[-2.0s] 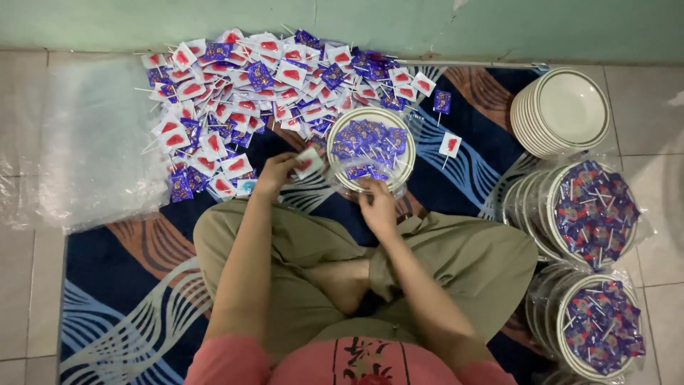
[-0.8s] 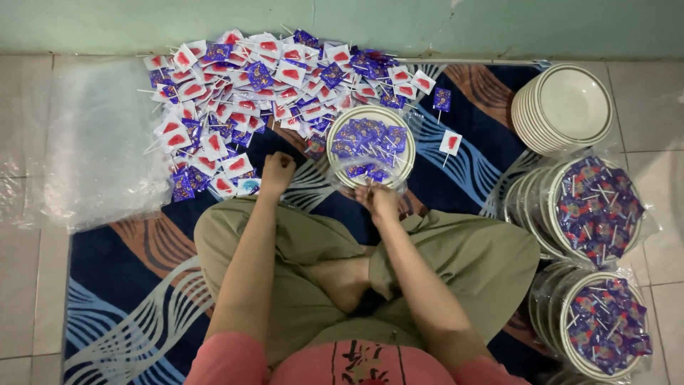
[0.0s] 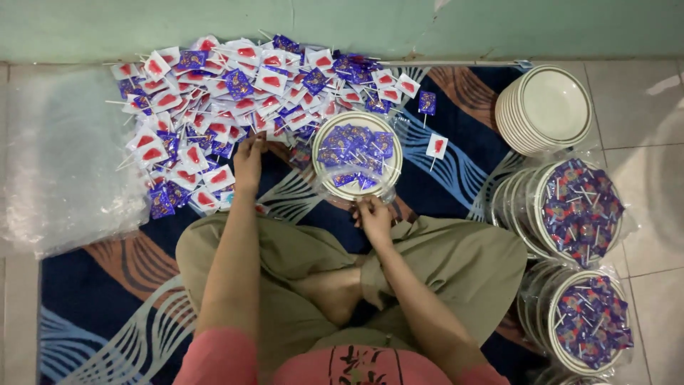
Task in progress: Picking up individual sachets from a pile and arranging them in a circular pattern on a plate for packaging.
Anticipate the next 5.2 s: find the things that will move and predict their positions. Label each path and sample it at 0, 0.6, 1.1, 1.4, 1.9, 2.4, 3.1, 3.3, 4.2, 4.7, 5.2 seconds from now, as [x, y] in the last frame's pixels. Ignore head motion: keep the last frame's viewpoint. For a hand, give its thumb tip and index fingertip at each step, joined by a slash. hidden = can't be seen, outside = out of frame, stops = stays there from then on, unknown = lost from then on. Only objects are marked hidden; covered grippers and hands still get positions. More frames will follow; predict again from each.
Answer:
pile of wrapped lollipops: [235, 104] [235, 104] [235, 104] [235, 104] [235, 104] [235, 104] [261, 103] [259, 109] [223, 129] stops
purple and white lollipop sachet: hidden [313, 193] [362, 208] [370, 188] [365, 182] hidden hidden hidden hidden hidden hidden
purple and white lollipop sachet: [219, 178] [219, 178] [219, 178] [230, 176] [253, 174] [275, 188] [275, 188] [275, 188] hidden hidden hidden
purple and white lollipop sachet: hidden hidden hidden hidden hidden hidden hidden hidden [184, 135] [312, 207] [329, 200]
left hand: [259, 138]/[260, 137] [293, 191]/[294, 192] [300, 191]/[301, 185] [239, 173]/[231, 164] [249, 172]/[243, 152] [193, 148]/[168, 143] [209, 94]/[169, 72] [232, 121]/[200, 94] [221, 156]/[204, 139] [309, 208]/[313, 191] [301, 191]/[301, 186]
right hand: [360, 200]/[358, 203] [355, 213]/[358, 202] [363, 208]/[362, 212] [363, 207]/[387, 185] [351, 206]/[356, 188] [361, 140]/[359, 126] [357, 61]/[363, 58] [325, 95]/[336, 79] [355, 173]/[352, 167] [349, 209]/[344, 194] [348, 206]/[349, 205]

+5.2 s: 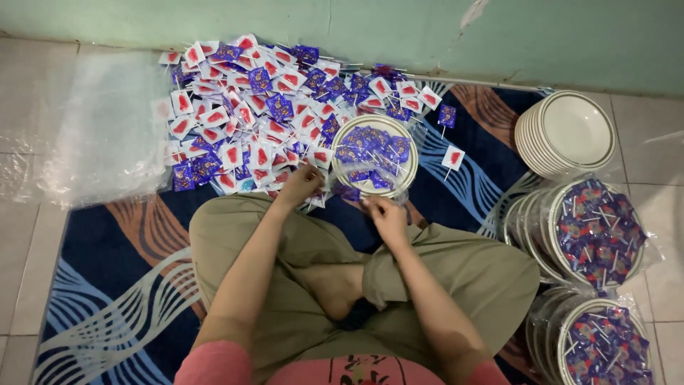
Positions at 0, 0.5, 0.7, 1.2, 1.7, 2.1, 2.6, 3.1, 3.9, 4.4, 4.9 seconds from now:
purple and white lollipop sachet: [347, 192] [364, 180] [364, 177] [362, 178] [361, 177] hidden hidden hidden hidden hidden hidden
purple and white lollipop sachet: hidden hidden hidden [291, 140] [343, 193] [351, 199] [365, 177] [362, 177] hidden hidden hidden
purple and white lollipop sachet: hidden hidden hidden hidden hidden hidden hidden [329, 168] [347, 186] [365, 179] [370, 179]
left hand: [322, 181]/[322, 177] [303, 158]/[306, 170] [297, 166]/[300, 177] [290, 157]/[295, 169] [327, 198]/[328, 209] [330, 190]/[332, 198] [324, 193]/[309, 191] [319, 187]/[322, 189] [331, 191]/[335, 193] [317, 180]/[316, 180] [321, 185]/[310, 178]
right hand: [365, 200]/[366, 199] [381, 192]/[376, 182] [381, 188]/[383, 175] [357, 202]/[359, 184] [355, 200]/[357, 194] [361, 198]/[361, 192] [373, 196]/[375, 184] [362, 200]/[361, 186] [361, 195]/[362, 187] [375, 194]/[379, 182] [367, 196]/[390, 181]

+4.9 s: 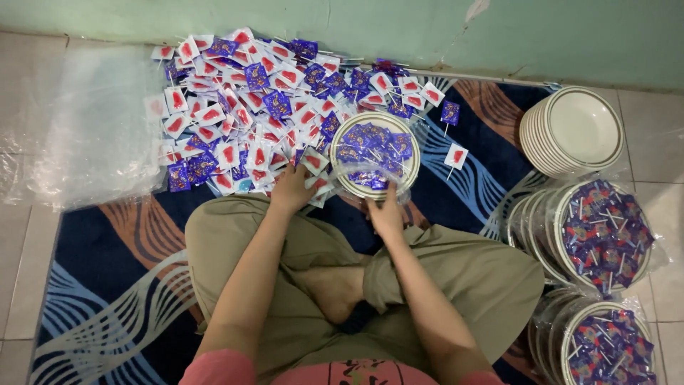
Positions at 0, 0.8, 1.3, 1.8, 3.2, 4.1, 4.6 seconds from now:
purple and white lollipop sachet: [317, 186] [325, 195] [370, 198] [371, 182] hidden hidden hidden
purple and white lollipop sachet: hidden hidden hidden hidden [331, 183] [369, 181] [369, 178]
left hand: [319, 187]/[307, 180] [316, 192]/[314, 189] [309, 180]/[307, 176] [307, 182]/[311, 157] [333, 188]/[328, 175] [309, 181]/[307, 168] [308, 181]/[303, 176]
right hand: [367, 198]/[390, 181] [347, 211]/[345, 188] [383, 195]/[383, 199] [368, 195]/[375, 183] [355, 199]/[364, 182] [377, 199]/[376, 186] [374, 187]/[369, 191]

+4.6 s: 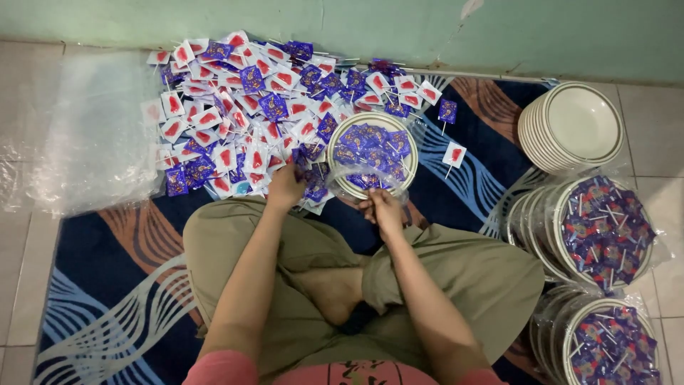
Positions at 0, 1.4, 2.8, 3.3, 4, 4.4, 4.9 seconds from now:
purple and white lollipop sachet: [300, 171] [371, 182] [368, 183] hidden hidden hidden hidden
purple and white lollipop sachet: hidden hidden [328, 210] [330, 203] [365, 183] [360, 178] hidden
left hand: [305, 184]/[300, 179] [295, 172]/[291, 156] [333, 209]/[335, 200] [325, 196]/[337, 189] [285, 173]/[283, 158] [284, 174]/[288, 170] [324, 187]/[329, 185]
right hand: [370, 188]/[366, 192] [372, 201]/[372, 194] [350, 198]/[349, 186] [347, 208]/[347, 209] [365, 199]/[361, 199] [366, 185]/[365, 183] [340, 190]/[340, 182]

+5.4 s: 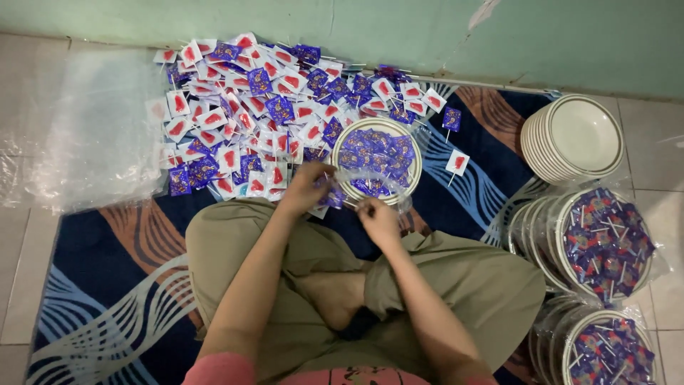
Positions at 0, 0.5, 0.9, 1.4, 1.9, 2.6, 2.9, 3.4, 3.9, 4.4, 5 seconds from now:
purple and white lollipop sachet: [333, 198] [370, 190] [363, 185] hidden hidden hidden hidden hidden hidden hidden hidden
purple and white lollipop sachet: hidden hidden hidden [283, 154] [323, 198] [378, 197] [375, 188] [373, 187] hidden hidden hidden
purple and white lollipop sachet: hidden hidden hidden hidden hidden hidden hidden hidden [290, 159] [323, 187] [354, 196]
left hand: [332, 183]/[338, 171] [293, 171]/[286, 159] [295, 167]/[287, 155] [306, 168]/[289, 164] [336, 188]/[330, 195] [304, 173]/[299, 153] [305, 175]/[304, 158] [304, 175]/[300, 154] [301, 164]/[296, 157] [327, 179]/[321, 172] [293, 159]/[292, 156]
right hand: [357, 210]/[359, 207] [383, 208]/[382, 208] [373, 187]/[366, 196] [373, 201]/[363, 205] [351, 209]/[351, 199] [375, 220]/[375, 222] [372, 205]/[372, 206] [375, 197]/[372, 193] [362, 206]/[359, 203] [337, 201]/[337, 196] [358, 223]/[354, 221]

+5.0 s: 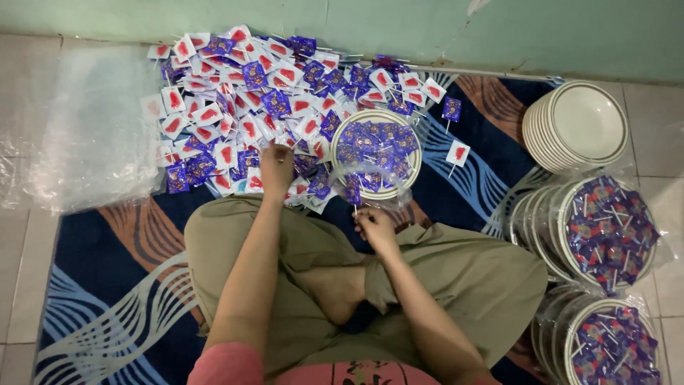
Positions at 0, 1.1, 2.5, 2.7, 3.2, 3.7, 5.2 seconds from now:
purple and white lollipop sachet: [353, 189] [367, 180] hidden hidden hidden hidden hidden
purple and white lollipop sachet: hidden [280, 152] [371, 182] [367, 179] [368, 181] hidden hidden
purple and white lollipop sachet: hidden hidden hidden hidden [314, 168] [322, 179] [361, 179]
left hand: [289, 153]/[288, 150] [296, 151]/[285, 149] [311, 183]/[303, 163] [308, 183]/[301, 171] [305, 158]/[301, 155] [314, 169]/[315, 164] [294, 163]/[291, 158]
right hand: [357, 216]/[353, 215] [368, 191]/[367, 197] [374, 195]/[372, 195] [379, 181]/[381, 179] [349, 195]/[350, 194] [339, 201]/[342, 195] [354, 201]/[363, 182]

